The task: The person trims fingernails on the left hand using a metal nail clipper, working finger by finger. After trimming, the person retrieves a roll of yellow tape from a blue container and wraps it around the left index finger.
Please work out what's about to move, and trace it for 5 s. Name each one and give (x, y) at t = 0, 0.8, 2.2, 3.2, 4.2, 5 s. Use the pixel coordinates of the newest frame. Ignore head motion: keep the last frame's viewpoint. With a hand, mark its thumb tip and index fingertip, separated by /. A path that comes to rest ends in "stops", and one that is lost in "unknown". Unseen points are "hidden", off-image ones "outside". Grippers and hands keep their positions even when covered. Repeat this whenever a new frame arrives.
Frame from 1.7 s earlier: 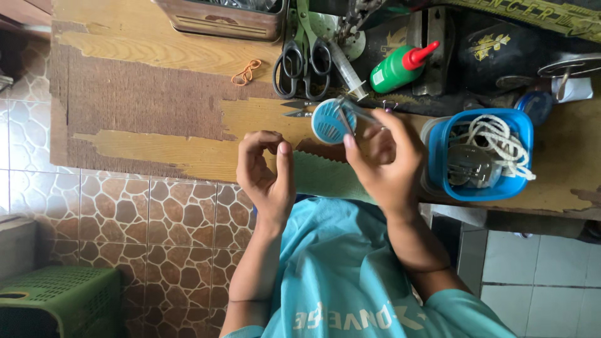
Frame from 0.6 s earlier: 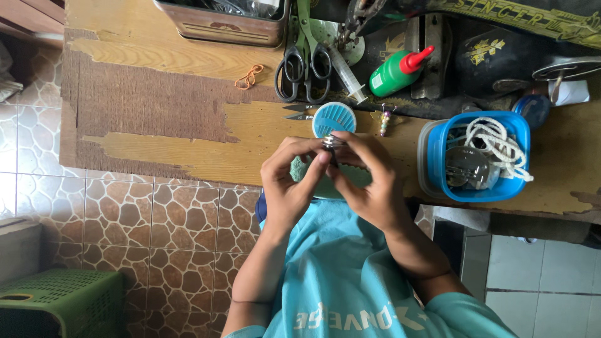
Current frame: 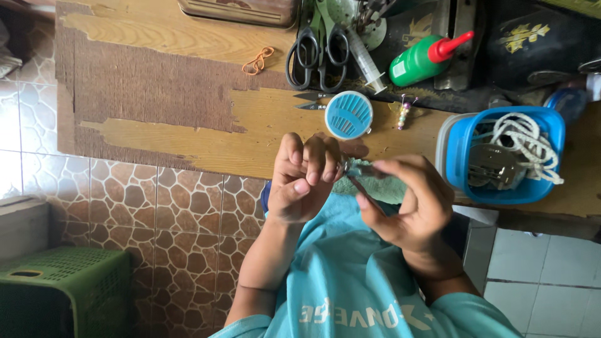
metal nail clipper: (361, 176) (350, 196) (347, 194) (349, 187) (342, 187) (342, 185)
left hand: (306, 186)/(297, 161) (299, 187)/(300, 158) (320, 183)/(310, 143) (323, 175)/(311, 138) (317, 170)/(309, 131) (317, 171)/(309, 132)
right hand: (363, 190)/(383, 159) (350, 209)/(370, 181) (347, 210)/(372, 185) (349, 197)/(372, 177) (344, 196)/(360, 178) (341, 197)/(360, 174)

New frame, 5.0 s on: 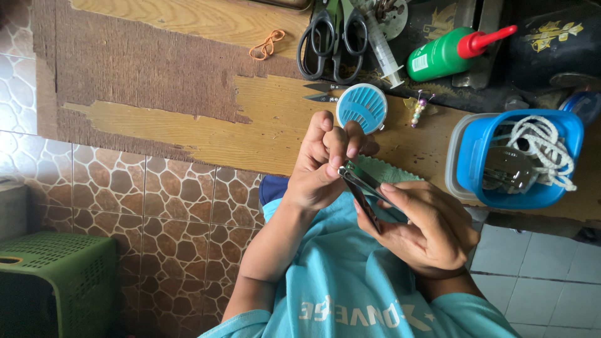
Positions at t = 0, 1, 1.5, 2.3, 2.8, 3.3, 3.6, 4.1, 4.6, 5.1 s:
right hand: (359, 198)/(387, 178) (364, 196)/(388, 182) (371, 195)/(398, 182) (361, 193)/(388, 178) (368, 193)/(390, 184) (371, 194)/(389, 185) (374, 196)/(392, 187) (366, 194)/(394, 181) (364, 195)/(391, 181) (372, 193)/(396, 182)

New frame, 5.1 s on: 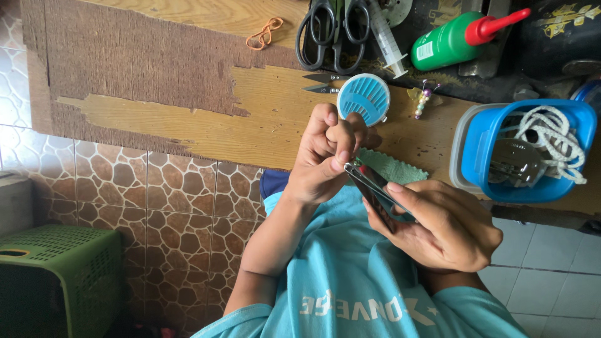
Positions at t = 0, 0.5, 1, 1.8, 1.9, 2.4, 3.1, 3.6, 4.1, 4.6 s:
metal nail clipper: (370, 185) (369, 184) (369, 183) (374, 184) (374, 183) (378, 184) (357, 188) (346, 189) stops
left hand: (345, 161)/(334, 123) (344, 163)/(334, 125) (344, 162)/(333, 125) (334, 163)/(327, 119) (332, 172)/(323, 125) (309, 167)/(321, 137) (299, 184)/(304, 181) (305, 166)/(307, 177) (304, 170)/(306, 178) (311, 168)/(311, 177)
right hand: (372, 190)/(397, 178) (374, 187)/(395, 174) (377, 190)/(395, 181) (372, 192)/(399, 178) (373, 194)/(402, 181) (377, 193)/(411, 179) (358, 201)/(386, 178) (345, 202)/(373, 176) (344, 205)/(379, 180) (346, 205)/(378, 179)

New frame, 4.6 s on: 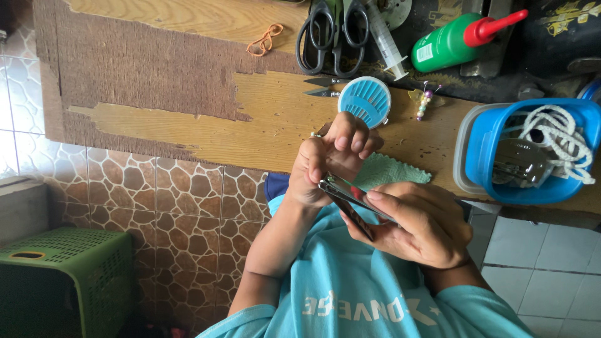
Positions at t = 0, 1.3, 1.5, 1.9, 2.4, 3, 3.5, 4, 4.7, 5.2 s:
metal nail clipper: (346, 196) (383, 153) (394, 136) (407, 162) (376, 157) (363, 204) (359, 207) (355, 198) (344, 182) (348, 181)
left hand: (310, 174)/(310, 183) (280, 154)/(272, 148) (315, 155)/(307, 153) (330, 203)/(313, 181) (336, 205)/(311, 189) (314, 196)/(275, 189) (319, 208)/(282, 198) (322, 192)/(280, 160) (318, 169)/(280, 133) (323, 170)/(278, 139)
right hand: (346, 210)/(376, 185) (379, 172)/(399, 139) (386, 157)/(423, 126) (399, 184)/(440, 154) (370, 176)/(401, 151) (363, 222)/(397, 184) (353, 227)/(392, 200) (345, 219)/(385, 193) (342, 203)/(368, 180) (345, 201)/(372, 179)

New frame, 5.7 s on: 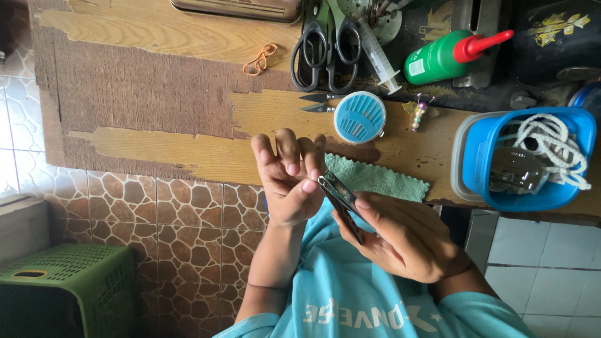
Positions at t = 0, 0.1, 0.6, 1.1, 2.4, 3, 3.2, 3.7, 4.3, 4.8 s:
metal nail clipper: (340, 197) (342, 196) (341, 197) (346, 192) (361, 189) (384, 186) (386, 187) (385, 187) (386, 184) (391, 181)
left hand: (316, 183)/(269, 159) (317, 184)/(270, 162) (317, 183)/(269, 160) (321, 184)/(273, 161) (335, 175)/(282, 139) (357, 174)/(310, 131) (360, 174)/(312, 131) (359, 174)/(302, 136) (360, 172)/(295, 127) (365, 173)/(302, 128)
right hand: (342, 217)/(363, 193) (342, 218)/(367, 194) (342, 217)/(366, 194) (345, 211)/(370, 191) (359, 203)/(383, 189) (380, 201)/(411, 188) (381, 202)/(413, 190) (379, 200)/(412, 189) (384, 199)/(409, 189) (386, 194)/(416, 185)

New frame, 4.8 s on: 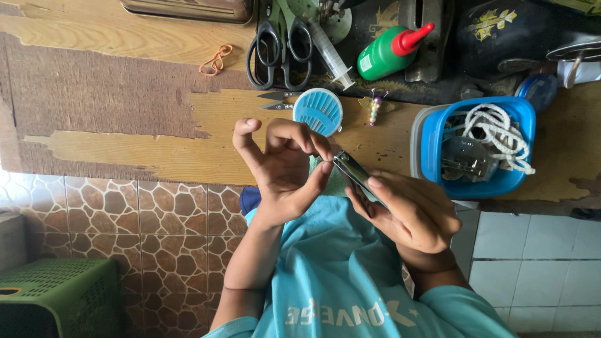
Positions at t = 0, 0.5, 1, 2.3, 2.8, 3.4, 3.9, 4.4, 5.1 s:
metal nail clipper: (354, 173) (354, 169) (354, 169) (356, 168) (356, 168) (357, 167) (356, 167) (372, 165) (339, 159)
left hand: (330, 167)/(259, 126) (331, 161)/(264, 126) (332, 161)/(264, 124) (334, 158)/(269, 130) (333, 159)/(268, 131) (335, 157)/(273, 140) (334, 155)/(271, 142) (328, 158)/(252, 124) (244, 210)/(185, 137)
right hand: (351, 186)/(376, 174) (351, 180)/(377, 172) (352, 179)/(373, 172) (355, 175)/(374, 168) (355, 173)/(374, 166) (354, 174)/(375, 166) (355, 172)/(374, 165) (371, 169)/(393, 163) (331, 180)/(366, 150)

